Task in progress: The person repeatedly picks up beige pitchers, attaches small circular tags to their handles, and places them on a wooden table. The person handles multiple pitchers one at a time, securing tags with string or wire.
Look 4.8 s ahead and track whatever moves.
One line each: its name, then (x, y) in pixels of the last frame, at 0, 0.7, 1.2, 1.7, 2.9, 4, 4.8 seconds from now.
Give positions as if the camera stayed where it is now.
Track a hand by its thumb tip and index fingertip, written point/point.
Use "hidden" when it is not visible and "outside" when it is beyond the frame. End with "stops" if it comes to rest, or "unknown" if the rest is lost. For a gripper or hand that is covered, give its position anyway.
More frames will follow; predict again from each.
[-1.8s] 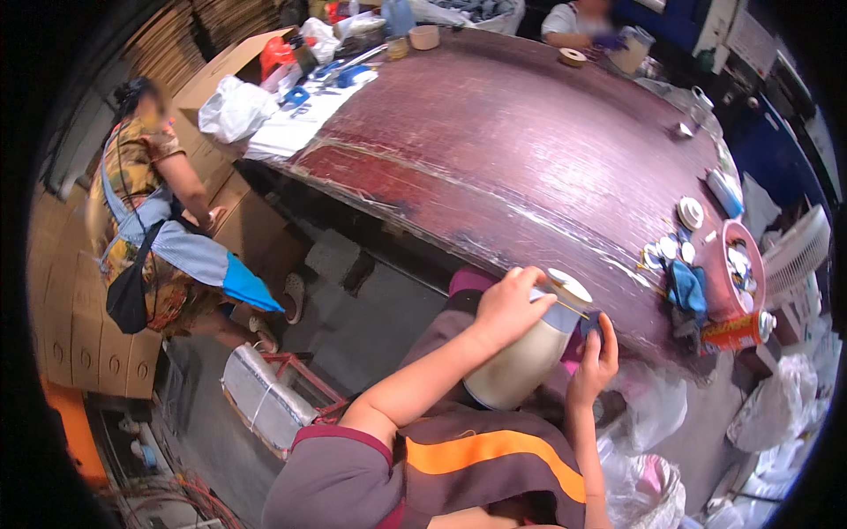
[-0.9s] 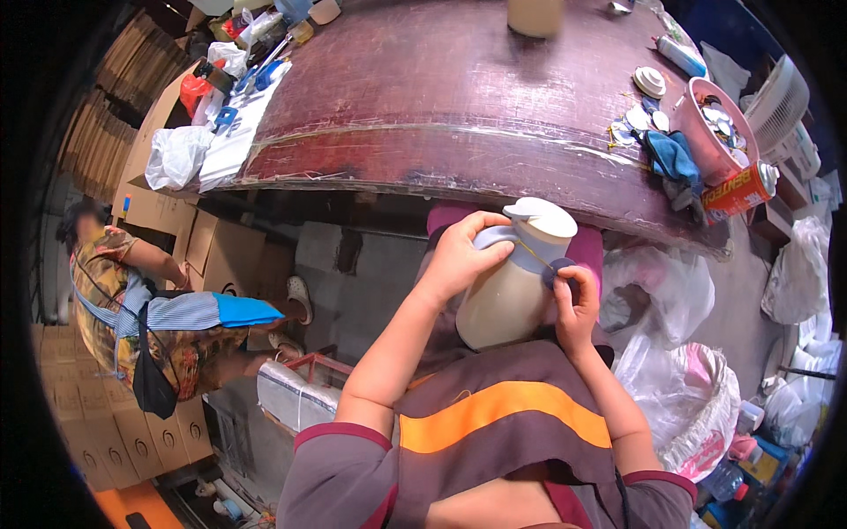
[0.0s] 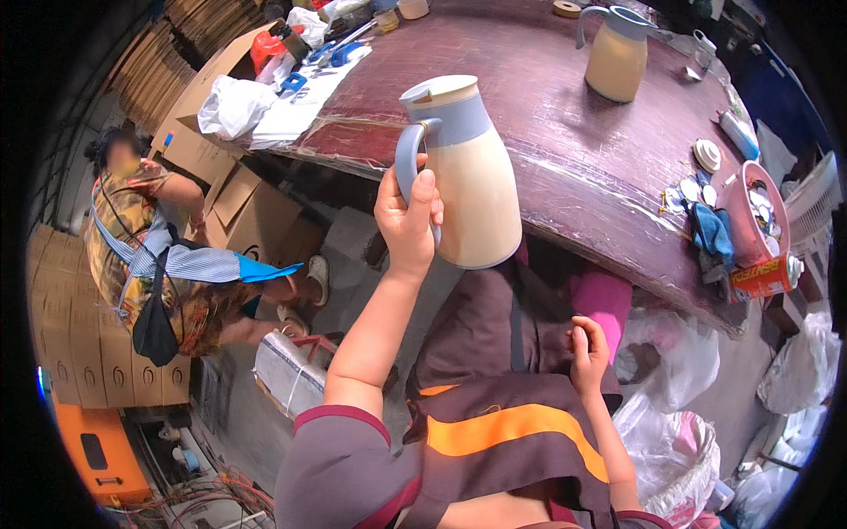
beige pitcher with gray handle: (466, 179) (449, 151) (435, 106) (435, 106) (350, 78) (548, 220) (549, 188)
left hand: (426, 174)/(426, 160) (404, 164)/(404, 173) (476, 201)/(465, 190) (449, 151)/(438, 137) (335, 80)/(317, 68) (398, 142)/(424, 116) (485, 205)/(492, 209)
right hand: (577, 330)/(574, 320) (566, 324)/(563, 316) (561, 324)/(557, 317) (567, 314)/(563, 307) (566, 191)/(571, 176) (659, 220)/(629, 200) (555, 153)/(598, 100)

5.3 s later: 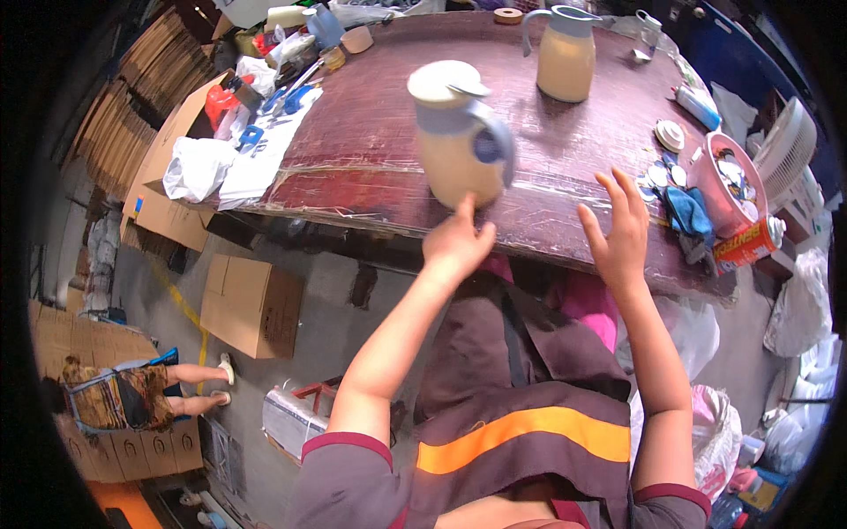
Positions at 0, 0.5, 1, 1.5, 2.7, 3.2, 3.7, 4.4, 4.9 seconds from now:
beige pitcher with gray handle: (458, 139) (382, 92) stops
beige pitcher with gray handle: (565, 57) (565, 57) (570, 56) (573, 58) (555, 309) (540, 329) (537, 325) (545, 326) (546, 325)
left hand: (490, 228)/(464, 198) (460, 192)/(451, 175) (470, 188)/(463, 175) (466, 191)/(463, 186) (479, 185)/(476, 184) (536, 279)/(543, 271) (547, 265)/(551, 260) (553, 273)/(556, 269) (557, 269)/(561, 263)
right hand: (585, 210)/(604, 176) (580, 185)/(583, 168) (582, 39)/(577, 9) (595, 52)/(595, 28) (615, 276)/(609, 269) (635, 351)/(630, 358) (609, 351)/(610, 352) (601, 351)/(606, 348) (609, 356)/(614, 351)

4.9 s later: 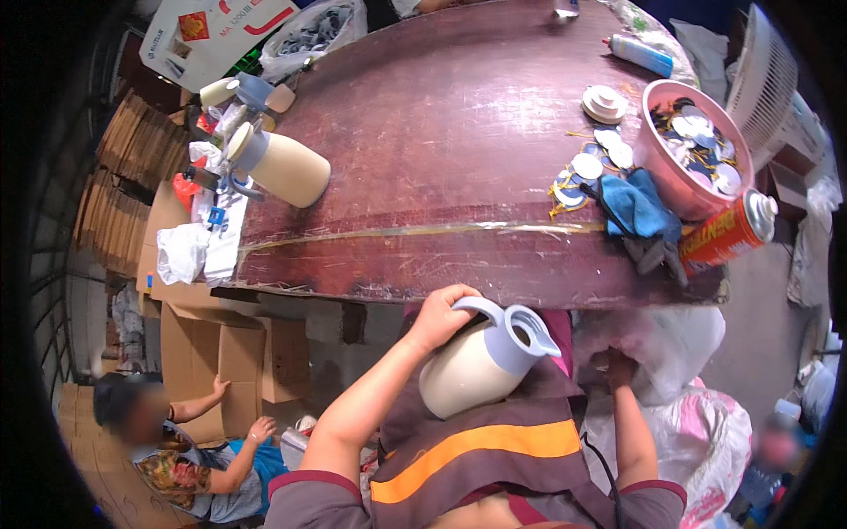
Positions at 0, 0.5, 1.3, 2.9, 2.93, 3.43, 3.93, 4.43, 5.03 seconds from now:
beige pitcher with gray handle: (482, 364) (473, 398) (464, 387) (451, 388) (448, 387) (442, 369) stops
white pitcher lid with gray lever: hidden (543, 376) (500, 371) (512, 361) (512, 357) (454, 307) stops
round blue and white tag with gold string: hidden hidden hidden hidden hidden (580, 168) (582, 222) (580, 226) (622, 209)
left hand: (473, 310)/(479, 302) (456, 377)/(471, 360) (460, 342)/(462, 334) (481, 418)/(474, 400) (479, 415)/(472, 401) (443, 375)/(444, 381) (440, 355)/(441, 364) (447, 356)/(452, 356) (441, 353)/(445, 357)
right hand: (605, 357)/(610, 349) (563, 377)/(555, 347) (485, 378)/(495, 337) (489, 361)/(497, 336) (488, 359)/(495, 334) (555, 178)/(583, 165) (583, 233)/(586, 226) (579, 237)/(591, 240) (627, 206)/(640, 193)

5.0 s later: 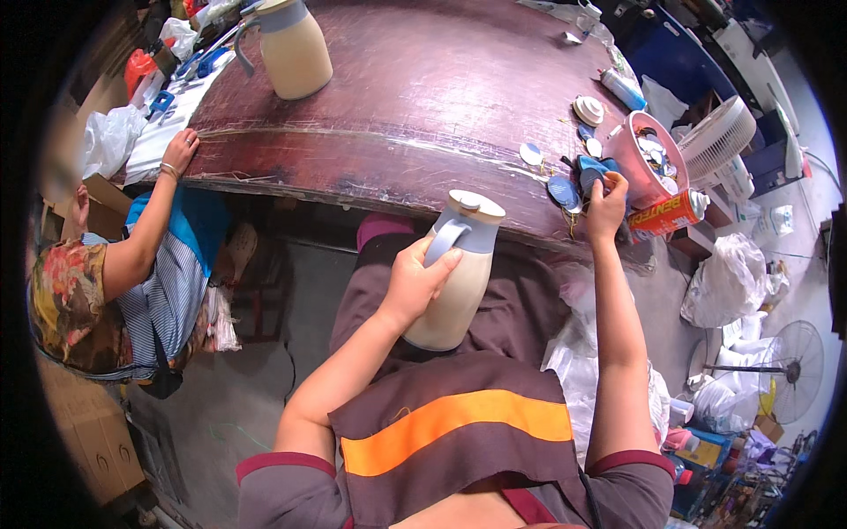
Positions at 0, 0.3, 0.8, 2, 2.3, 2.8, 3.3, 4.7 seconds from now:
beige pitcher with gray handle: (453, 274) (445, 265) (440, 270) (435, 275) (435, 270) (433, 272) (454, 283) (442, 309)
white pitcher lid with gray lever: (475, 205) (446, 193) (433, 195) (421, 195) (422, 197) (412, 201) (471, 212) (479, 243)
round blue and white tag with gold string: (593, 183) (523, 225) hidden hidden hidden (468, 245) (516, 235) (487, 304)
left hand: (459, 251)/(453, 260) (415, 236)/(449, 245) (432, 249)/(429, 245) (431, 263)/(446, 250) (458, 268)/(458, 262) (417, 241)/(422, 241) (430, 249)/(445, 252) (443, 278)/(439, 253)
right hand: (598, 181)/(610, 175) (536, 210)/(539, 199) (463, 245)/(465, 234) (448, 273)/(454, 218) (449, 268)/(449, 229) (480, 236)/(468, 238) (526, 236)/(523, 228) (493, 302)/(491, 305)

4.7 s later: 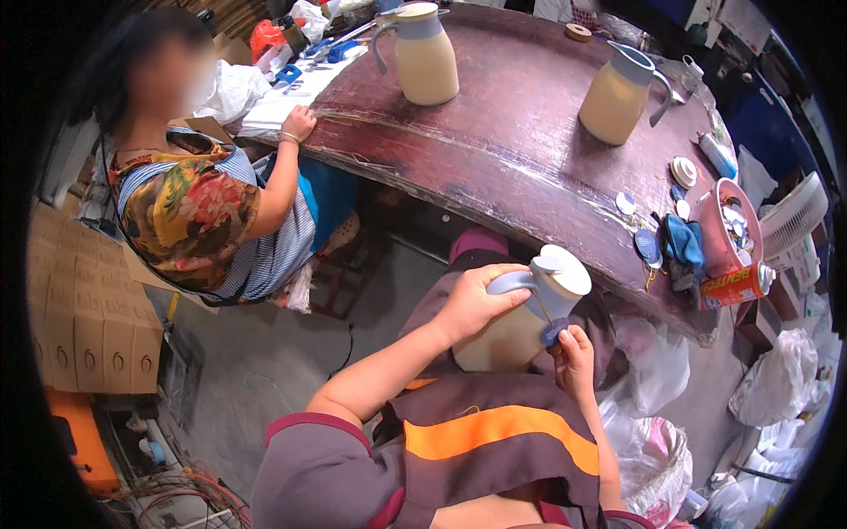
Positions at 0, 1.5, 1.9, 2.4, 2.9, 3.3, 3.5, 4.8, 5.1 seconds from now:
beige pitcher with gray handle: (516, 321) (480, 153) (478, 157) (481, 157) (480, 155) (480, 156) (482, 155) (422, 83) (417, 73)
white pitcher lid with gray lever: (564, 270) (480, 97) (482, 98) (483, 99) (481, 99) (480, 99) (486, 99) (410, 32) (406, 24)
round blue and white tag with gold string: (556, 332) (461, 171) (514, 171) (504, 175) (497, 178) (516, 178) (501, 164) hidden hidden
left hand: (526, 293)/(527, 271) (451, 169)/(444, 149) (455, 148)/(443, 137) (463, 153)/(446, 139) (460, 148)/(441, 138) (465, 143)/(443, 129) (455, 163)/(437, 145) (453, 146)/(443, 115) (454, 147)/(440, 125)
right hand: (562, 331)/(560, 334) (508, 219)/(492, 218) (530, 182)/(525, 181) (517, 187)/(521, 184) (509, 191)/(514, 187) (526, 191)/(531, 188) (515, 177)/(522, 173) (589, 234)/(591, 231) (596, 218)/(596, 206)

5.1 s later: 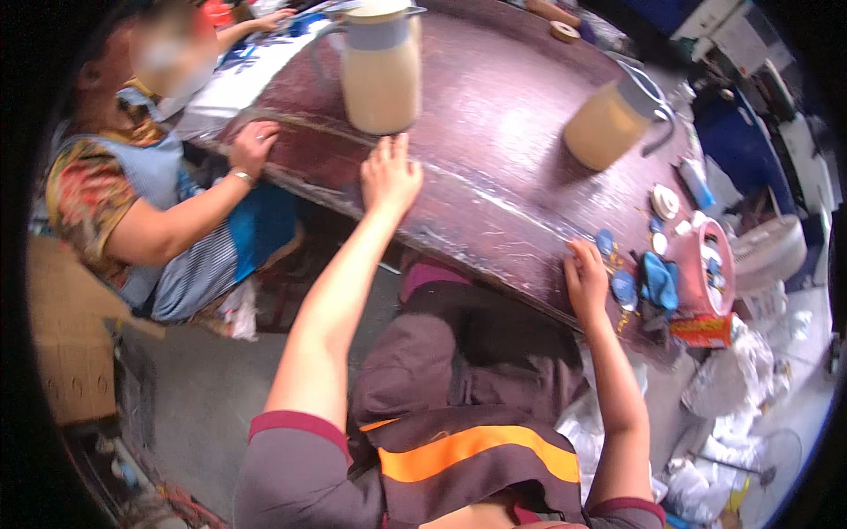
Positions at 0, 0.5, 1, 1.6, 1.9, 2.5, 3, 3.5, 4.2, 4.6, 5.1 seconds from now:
beige pitcher with gray handle: (611, 120) (609, 124) (571, 237) (482, 373) (491, 364) (500, 351) (509, 351) (504, 351) (500, 353) (502, 360) (490, 382)
white pitcher lid with gray lever: hidden hidden hidden hidden hidden hidden hidden hidden hidden (580, 398) (562, 375)
left hand: (415, 161)/(401, 133) (418, 162)/(405, 144) (424, 163)/(414, 148) (511, 332)/(498, 326) (521, 317)/(522, 304) (527, 300)/(522, 295) (523, 304)/(522, 297) (525, 298)/(525, 290) (523, 296)/(521, 289) (527, 322)/(535, 309) (510, 372)/(523, 352)
right hand: (572, 255)/(574, 243) (620, 104)/(642, 78) (633, 278)/(637, 262) (574, 370)/(574, 362) (550, 392)/(549, 392) (546, 388)/(544, 391) (539, 390)/(538, 393) (537, 375)/(538, 378) (534, 365)/(537, 368) (595, 395)/(579, 387) (550, 385)/(573, 344)

